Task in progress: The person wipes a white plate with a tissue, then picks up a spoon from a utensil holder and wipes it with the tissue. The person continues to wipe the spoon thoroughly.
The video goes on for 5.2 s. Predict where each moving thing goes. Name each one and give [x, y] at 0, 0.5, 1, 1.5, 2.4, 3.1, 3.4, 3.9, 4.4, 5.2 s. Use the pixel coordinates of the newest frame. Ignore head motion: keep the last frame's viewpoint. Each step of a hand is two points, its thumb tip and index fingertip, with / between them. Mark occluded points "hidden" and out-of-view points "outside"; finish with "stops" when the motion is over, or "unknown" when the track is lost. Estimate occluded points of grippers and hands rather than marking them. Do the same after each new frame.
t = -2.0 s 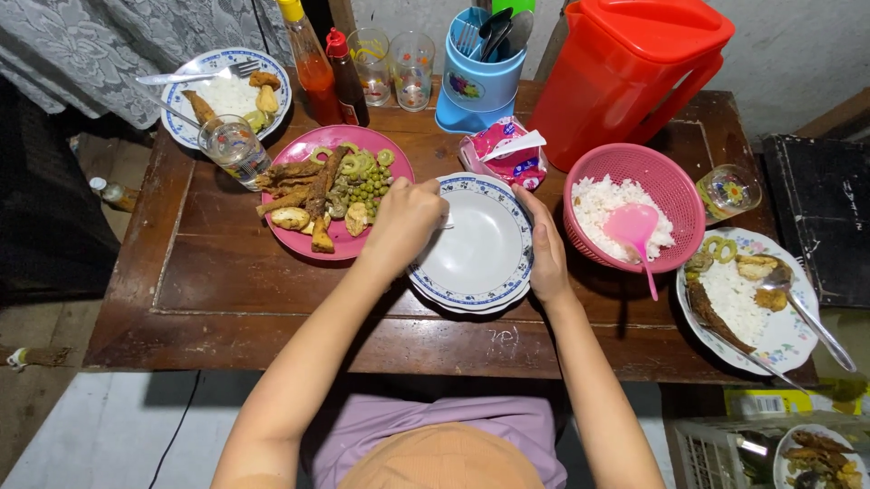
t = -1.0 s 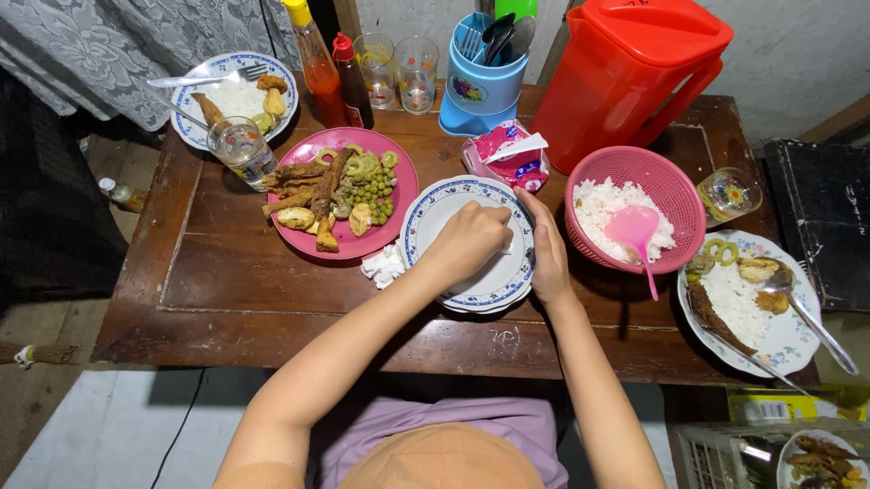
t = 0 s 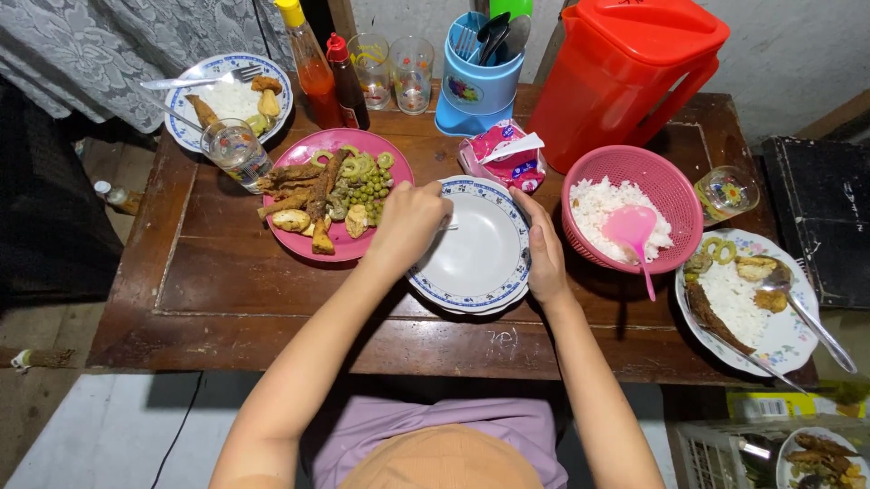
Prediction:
crumpled white tissue: [449, 224] [484, 245] [445, 274] [457, 218] [480, 228] [420, 189] [419, 196] [434, 205] [425, 213] [423, 208]
left hand: [443, 220]/[441, 224] [482, 243]/[484, 246] [439, 269]/[441, 271] [451, 213]/[445, 217] [475, 222]/[479, 215] [420, 192]/[425, 175] [420, 205]/[427, 192] [437, 214]/[443, 209] [435, 219]/[441, 214] [442, 183]/[445, 176]
right hand: [537, 225]/[514, 191] [536, 225]/[512, 192] [536, 226]/[513, 193] [537, 226]/[514, 193] [538, 226]/[515, 194] [525, 225]/[513, 196] [505, 234]/[509, 198] [503, 235]/[508, 200] [497, 232]/[503, 198] [503, 139]/[497, 129]

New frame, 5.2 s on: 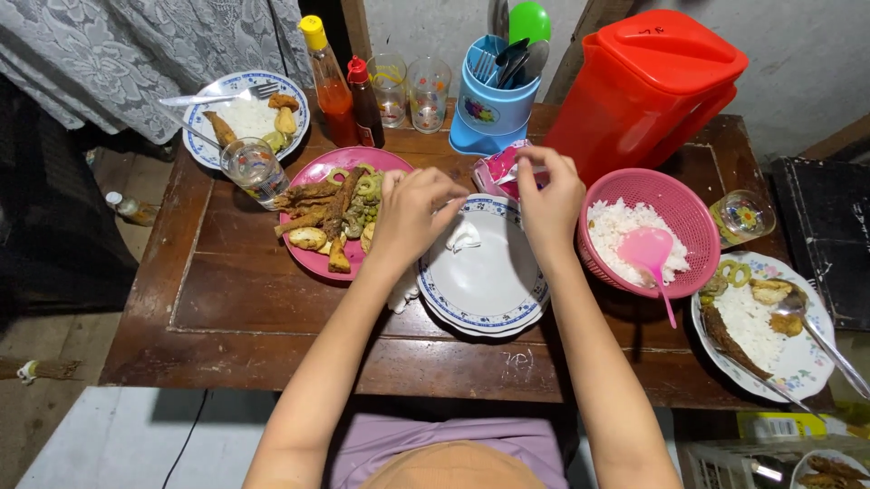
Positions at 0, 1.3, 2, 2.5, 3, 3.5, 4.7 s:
crumpled white tissue: [464, 238] [464, 238] [464, 238] [464, 238] [492, 241] [551, 185] [540, 198]
metal spoon: hidden [511, 98] [522, 137] [453, 177] [454, 197] [468, 208] [476, 218]
left hand: [463, 205]/[466, 198] [477, 139]/[481, 126] [497, 166]/[502, 160] [439, 196]/[445, 192] [435, 210]/[438, 209] [445, 220]/[444, 223] [457, 223]/[458, 227]
right hand: [524, 163]/[519, 153] [513, 96]/[507, 96] [576, 114]/[569, 113] [475, 230]/[467, 212] [479, 241]/[478, 234] [519, 198]/[525, 194] [519, 196]/[524, 184]

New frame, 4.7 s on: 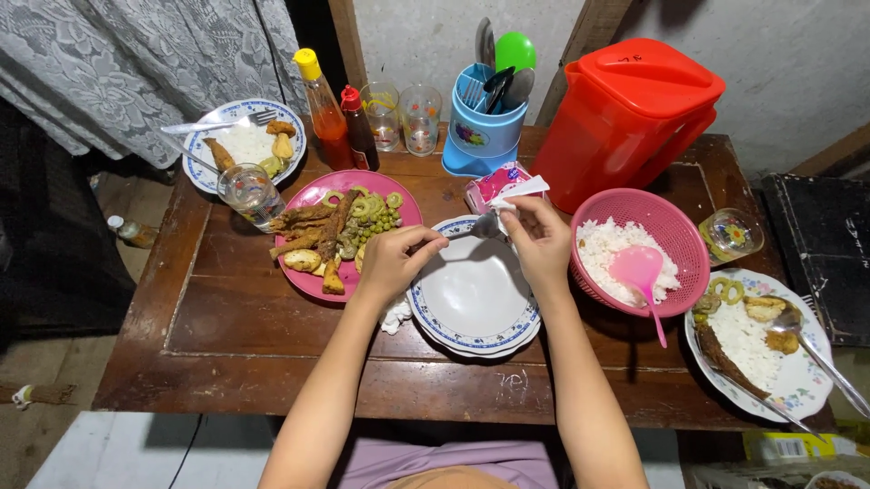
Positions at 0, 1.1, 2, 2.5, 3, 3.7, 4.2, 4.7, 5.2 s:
crumpled white tissue: [502, 212] [481, 219] [490, 216] [486, 219] [477, 234] [503, 218] [477, 227] [470, 232] [499, 224]
right hand: [503, 211]/[508, 200] [481, 226]/[474, 212] [489, 218]/[488, 206] [486, 225]/[485, 215] [475, 239]/[474, 232] [497, 216]/[503, 199] [482, 226]/[476, 213] [476, 233]/[467, 221] [496, 214]/[493, 205]

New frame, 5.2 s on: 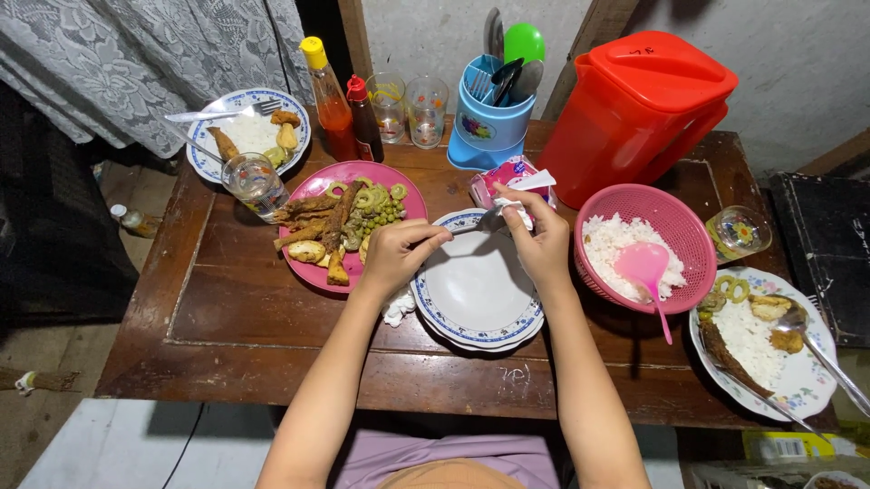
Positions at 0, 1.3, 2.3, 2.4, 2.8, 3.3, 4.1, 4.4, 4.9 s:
crumpled white tissue: [513, 211] [487, 219] [513, 211] [514, 209] [486, 223] [505, 207] [513, 202] [516, 206] [521, 203]
metal spoon: [465, 231] [461, 230] [461, 226] [461, 227] [460, 226] [462, 224] [460, 226] [461, 233] [450, 215]
left hand: [448, 231]/[451, 236] [447, 231]/[451, 235] [446, 229]/[448, 231] [446, 231]/[449, 233] [446, 229]/[449, 230] [446, 230]/[448, 230] [442, 228]/[443, 237] [439, 228]/[436, 243] [433, 221]/[432, 225]
right hand: [503, 207]/[499, 197] [478, 226]/[471, 215] [501, 207]/[503, 194] [503, 205]/[507, 190] [484, 226]/[483, 218] [500, 211]/[506, 203] [502, 206]/[510, 185] [504, 203]/[504, 198] [510, 203]/[523, 194]

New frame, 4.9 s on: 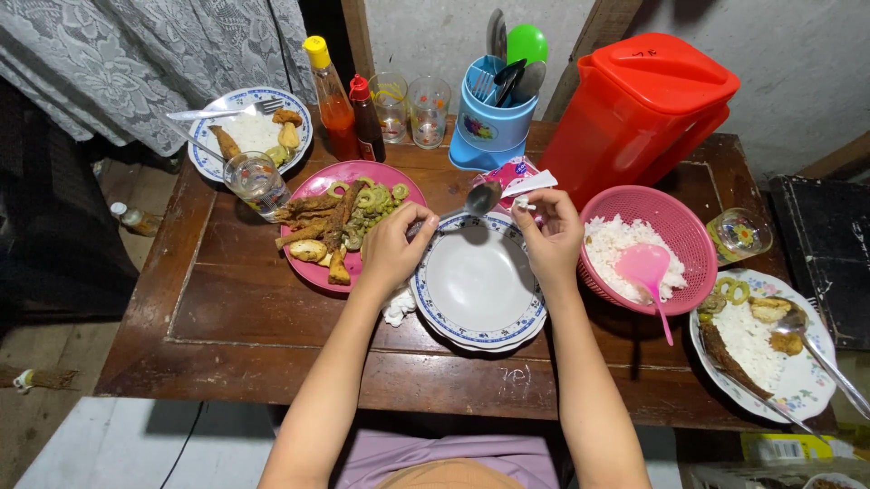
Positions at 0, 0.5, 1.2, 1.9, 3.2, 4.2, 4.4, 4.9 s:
crumpled white tissue: [523, 204] [493, 213] [511, 214] [519, 212] [473, 216] [476, 217] [487, 212] [491, 205]
left hand: [436, 221]/[434, 224] [448, 232]/[446, 228] [447, 237]/[445, 238] stops
right hand: [513, 203]/[525, 194] [495, 215]/[497, 211] [495, 216]/[518, 197] [516, 203]/[517, 201] [483, 221]/[486, 215] [485, 219]/[491, 219] [495, 216]/[502, 216] [500, 206]/[505, 206]

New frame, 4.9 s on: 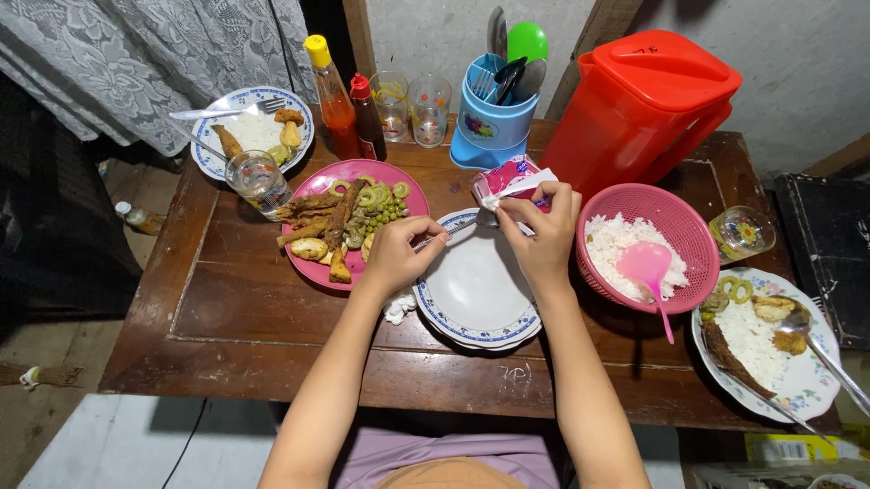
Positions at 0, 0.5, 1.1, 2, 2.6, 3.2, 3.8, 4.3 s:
crumpled white tissue: [491, 204] [486, 210] [514, 197] [496, 198] [478, 213] [482, 213] [511, 198] [511, 198]
right hand: [500, 205]/[505, 205] [493, 213]/[501, 212] [517, 200]/[521, 200] [499, 205]/[502, 202] [489, 213]/[490, 208] [490, 212]/[494, 209] [509, 200]/[515, 203] [507, 204]/[514, 203]

